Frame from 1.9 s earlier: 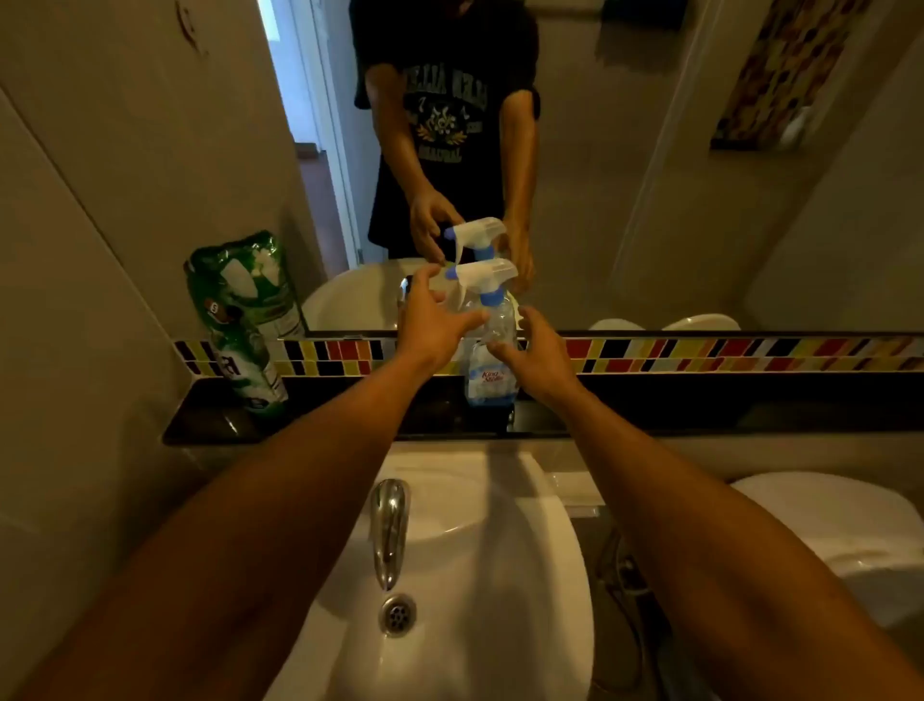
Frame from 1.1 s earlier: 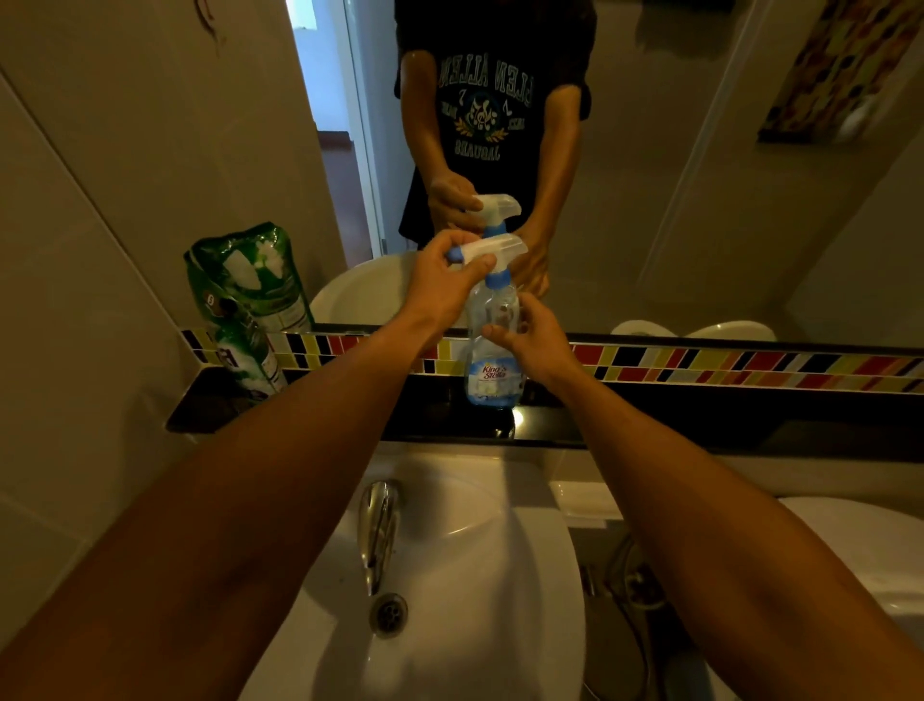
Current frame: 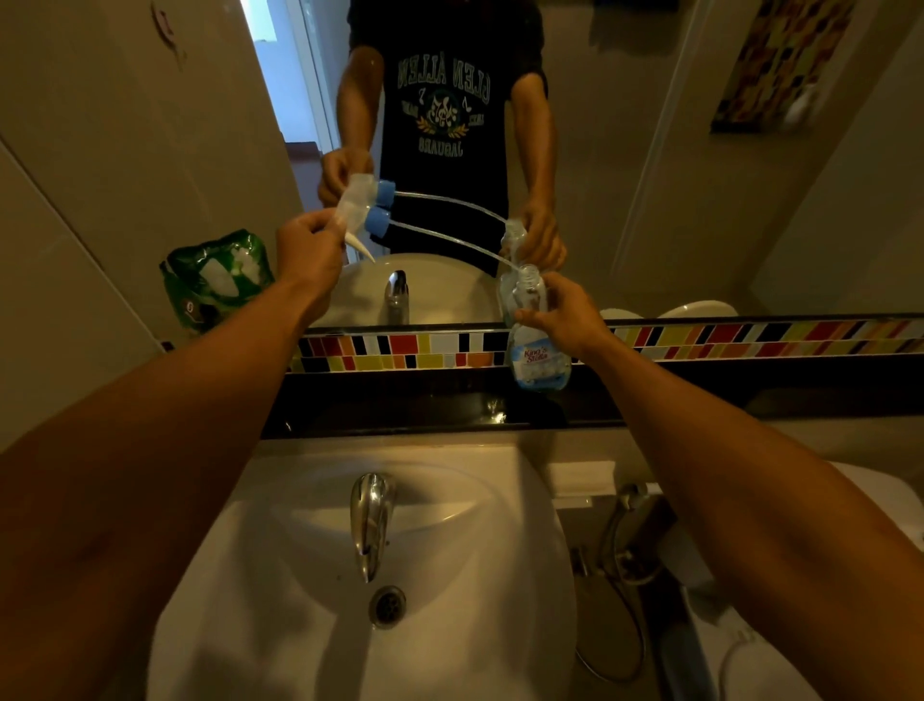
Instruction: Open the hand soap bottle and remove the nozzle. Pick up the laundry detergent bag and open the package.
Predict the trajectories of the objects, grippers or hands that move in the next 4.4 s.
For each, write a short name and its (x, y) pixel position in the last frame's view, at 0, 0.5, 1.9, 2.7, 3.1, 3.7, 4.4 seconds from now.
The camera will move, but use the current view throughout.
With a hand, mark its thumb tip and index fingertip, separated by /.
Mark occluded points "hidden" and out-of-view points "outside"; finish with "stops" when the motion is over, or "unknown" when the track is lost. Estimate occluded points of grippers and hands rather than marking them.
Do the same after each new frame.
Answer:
clear spray bottle with blue label: (537, 340) (544, 338) (447, 357) stops
white and blue spray nozzle with tube: (357, 220) (345, 249) (386, 387) stops
green laundry detergent pouch: (199, 308) (199, 308) (199, 308) (199, 308) (199, 308) (142, 333) (158, 337)
left hand: (344, 224)/(359, 221) (328, 261)/(341, 255) (376, 398)/(372, 398) (355, 402)/(337, 387) (232, 400)/(218, 384) (183, 336)/(181, 330) (228, 376)/(214, 350)
right hand: (517, 316)/(525, 289) (522, 316)/(528, 287) (442, 335)/(446, 310) (432, 378)/(443, 352) (329, 405)/(334, 364) (231, 389)/(263, 345) (262, 355)/(253, 354)

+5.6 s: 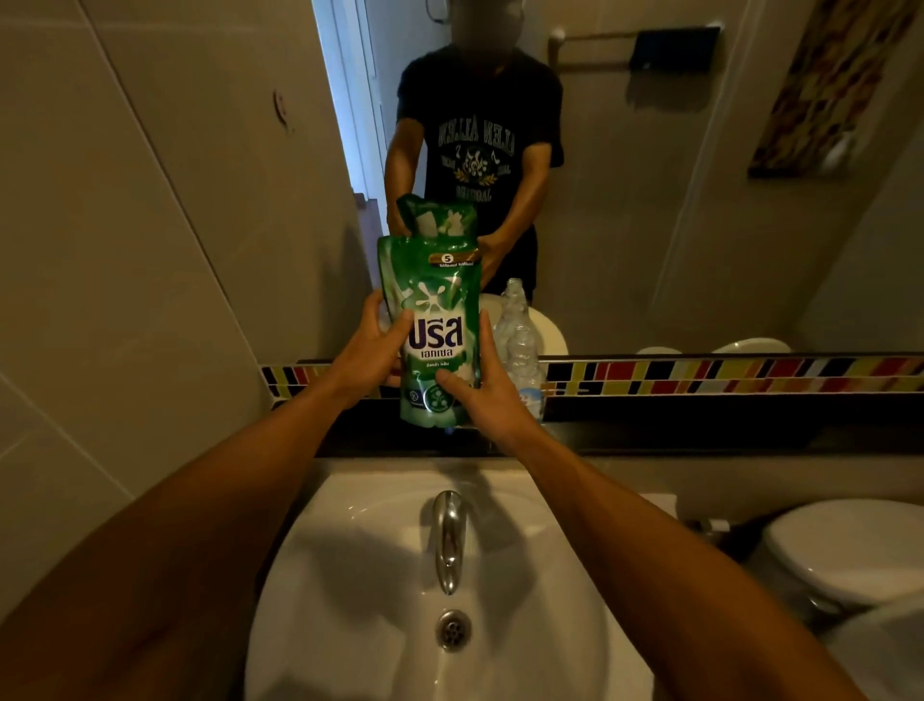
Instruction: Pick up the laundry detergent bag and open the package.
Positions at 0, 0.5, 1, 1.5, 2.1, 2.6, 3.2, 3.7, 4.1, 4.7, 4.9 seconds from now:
green laundry detergent pouch: (432, 330) (462, 360) (464, 368) (463, 367) (460, 362) (459, 359) (458, 359) (458, 356) (456, 353) stops
left hand: (414, 308)/(398, 287) (452, 332)/(433, 290) (465, 334)/(443, 291) (465, 329)/(449, 291) (466, 325)/(451, 287) (467, 320)/(451, 282) (468, 317)/(454, 281) (466, 314)/(452, 279) (466, 310)/(453, 274) stops
right hand: (442, 379)/(481, 316) (469, 400)/(507, 347) (468, 404)/(509, 356) (465, 403)/(506, 359) (459, 399)/(499, 357) (459, 395)/(499, 353) (456, 394)/(495, 355) (456, 392)/(495, 353) (456, 387)/(494, 349) (452, 384)/(488, 346) (451, 383)/(486, 344)

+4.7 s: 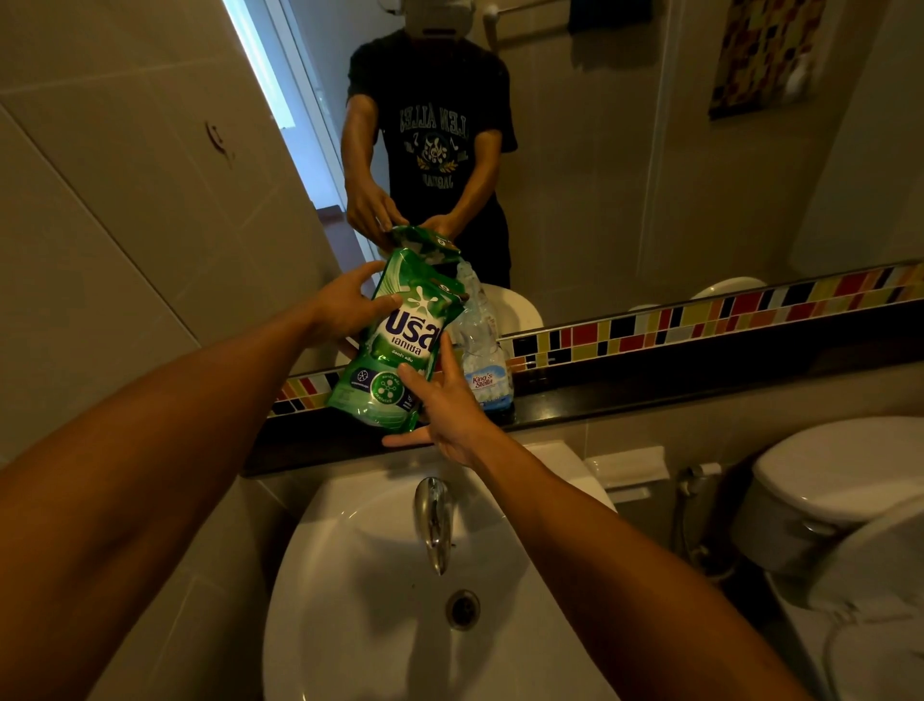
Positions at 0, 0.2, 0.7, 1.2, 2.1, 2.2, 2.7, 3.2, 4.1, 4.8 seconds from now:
green laundry detergent pouch: (401, 340) (400, 340) (396, 337) (395, 334) (393, 330) (394, 331) (392, 329) (392, 329) (399, 334) (425, 363)
left hand: (401, 297)/(386, 265) (401, 298)/(386, 264) (399, 294)/(384, 260) (399, 291)/(383, 256) (398, 286)/(383, 248) (397, 285)/(383, 248) (398, 284)/(383, 247) (397, 282)/(383, 246) (401, 292)/(387, 257) (408, 331)/(389, 298)
right hand: (396, 374)/(432, 332) (395, 373)/(429, 331) (389, 371)/(426, 330) (390, 369)/(423, 327) (386, 365)/(422, 324) (387, 364)/(421, 323) (385, 361)/(423, 321) (385, 359)/(422, 320) (392, 369)/(424, 328) (428, 399)/(464, 345)

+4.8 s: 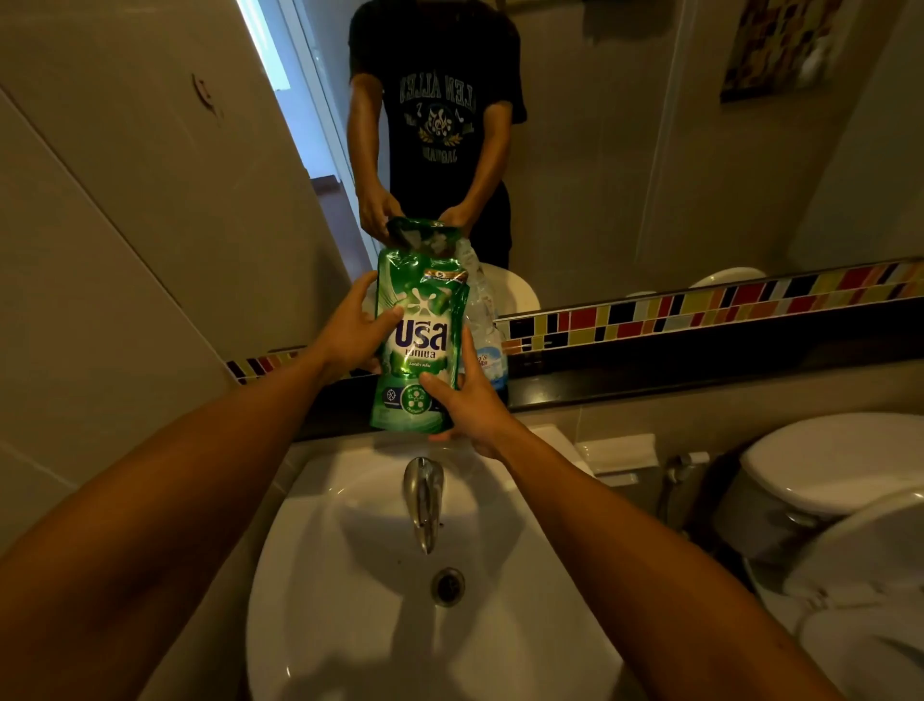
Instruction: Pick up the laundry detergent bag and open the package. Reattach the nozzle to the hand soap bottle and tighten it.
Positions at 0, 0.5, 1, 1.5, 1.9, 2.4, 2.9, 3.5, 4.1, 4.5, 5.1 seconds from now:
clear spray bottle with blue label: (487, 341) (487, 341) (487, 341) (487, 341) (487, 341) (487, 341) (487, 341) (487, 341) (478, 346) (501, 350) (526, 411)
white and blue spray nozzle with tube: hidden hidden hidden (422, 384) (422, 384) (422, 384) (422, 384) (422, 384) (428, 377) (395, 363) (292, 299)
green laundry detergent pouch: (419, 341) (426, 364) (343, 353) (255, 354) (234, 357) (232, 365) stops
left hand: (403, 308)/(384, 273) (413, 348)/(397, 331) (318, 343)/(305, 326) (231, 343)/(216, 324) (212, 354)/(171, 327) (224, 381)/(173, 361) (342, 418)/(326, 396) (417, 379)/(404, 371) (437, 381)/(422, 373) (406, 369)/(390, 358) (303, 303)/(283, 293)
right hand: (421, 379)/(460, 325) (448, 407)/(463, 364) (370, 394)/(387, 348) (275, 393)/(283, 361) (255, 382)/(260, 354) (269, 396)/(282, 354) (390, 411)/(404, 375) (472, 342)/(498, 306) (466, 331)/(473, 308) (485, 324)/(490, 301) (487, 379)/(492, 351)

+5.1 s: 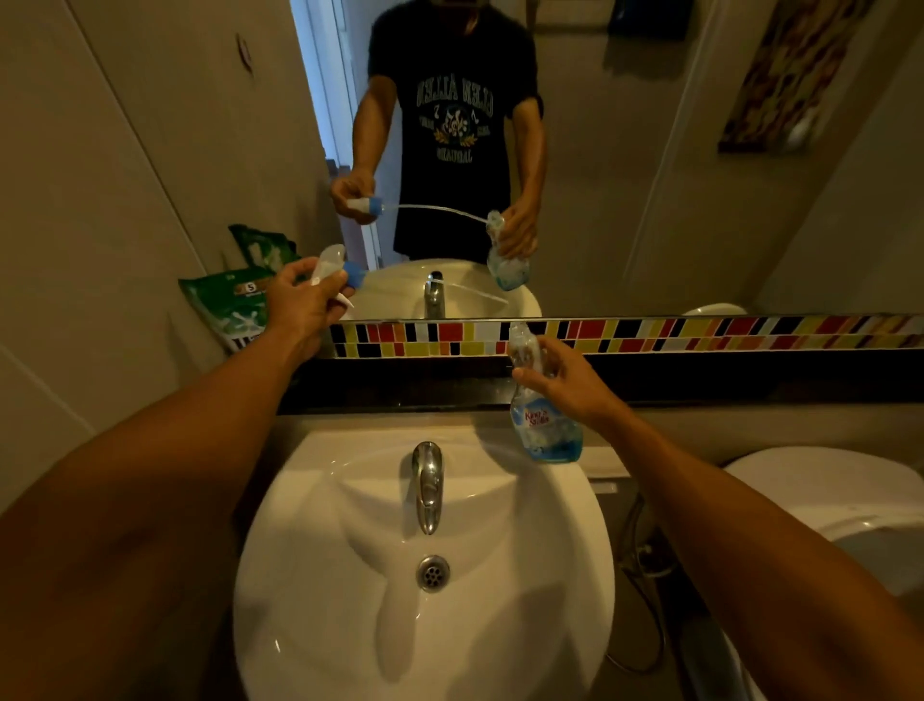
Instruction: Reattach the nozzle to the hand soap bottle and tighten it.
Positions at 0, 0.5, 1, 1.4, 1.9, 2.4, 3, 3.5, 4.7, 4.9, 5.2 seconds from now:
clear spray bottle with blue label: (541, 406) (522, 418) (505, 410) (484, 398) (474, 399) (473, 392) (469, 386) (470, 378) stops
white and blue spray nozzle with tube: (335, 269) (297, 251) (345, 238) (422, 269) (426, 279) (428, 267) (427, 262) (430, 255) stops
left hand: (345, 275)/(324, 262) (308, 259)/(288, 239) (352, 256)/(343, 221) (424, 294)/(423, 250) (429, 305)/(429, 260) (441, 294)/(428, 246) (452, 283)/(429, 241) (446, 282)/(432, 237) (453, 270)/(429, 233) stops
right hand: (514, 370)/(519, 345) (490, 383)/(497, 353) (470, 372)/(472, 342) (450, 357)/(452, 332) (440, 354)/(442, 330) (437, 342)/(441, 321) (435, 335)/(440, 313) (439, 327)/(441, 306) stops

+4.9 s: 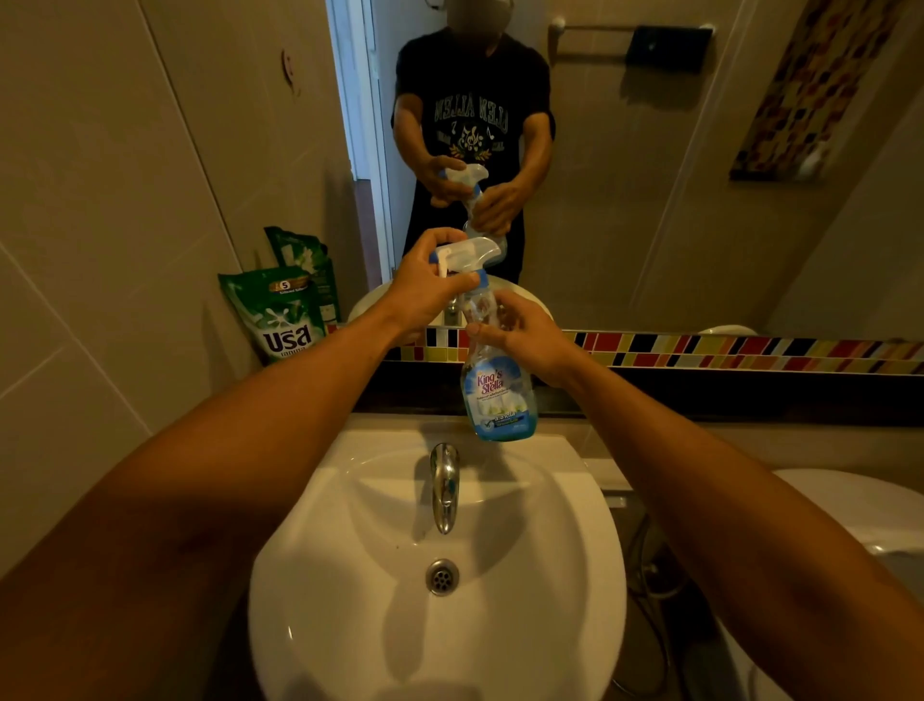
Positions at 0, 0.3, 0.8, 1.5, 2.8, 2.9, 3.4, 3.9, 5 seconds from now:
clear spray bottle with blue label: (497, 376) (493, 376) (494, 377) (496, 375) (487, 383) (487, 385) (500, 378) (537, 371) (569, 354)
white and blue spray nozzle with tube: (468, 257) (465, 256) (466, 260) (466, 260) (461, 264) (464, 264) (492, 283) (547, 292) (576, 285)
left hand: (477, 281)/(465, 239) (482, 279)/(462, 241) (483, 281)/(463, 243) (482, 283)/(462, 245) (476, 284)/(464, 247) (477, 285)/(466, 247) (472, 291)/(454, 255) (523, 391)/(509, 352) (558, 368)/(542, 341)
right hand: (470, 326)/(473, 307) (467, 325)/(469, 305) (468, 327)/(471, 311) (468, 327)/(470, 309) (468, 331)/(463, 316) (468, 332)/(463, 316) (490, 342)/(490, 325) (535, 342)/(535, 317) (572, 322)/(579, 300)

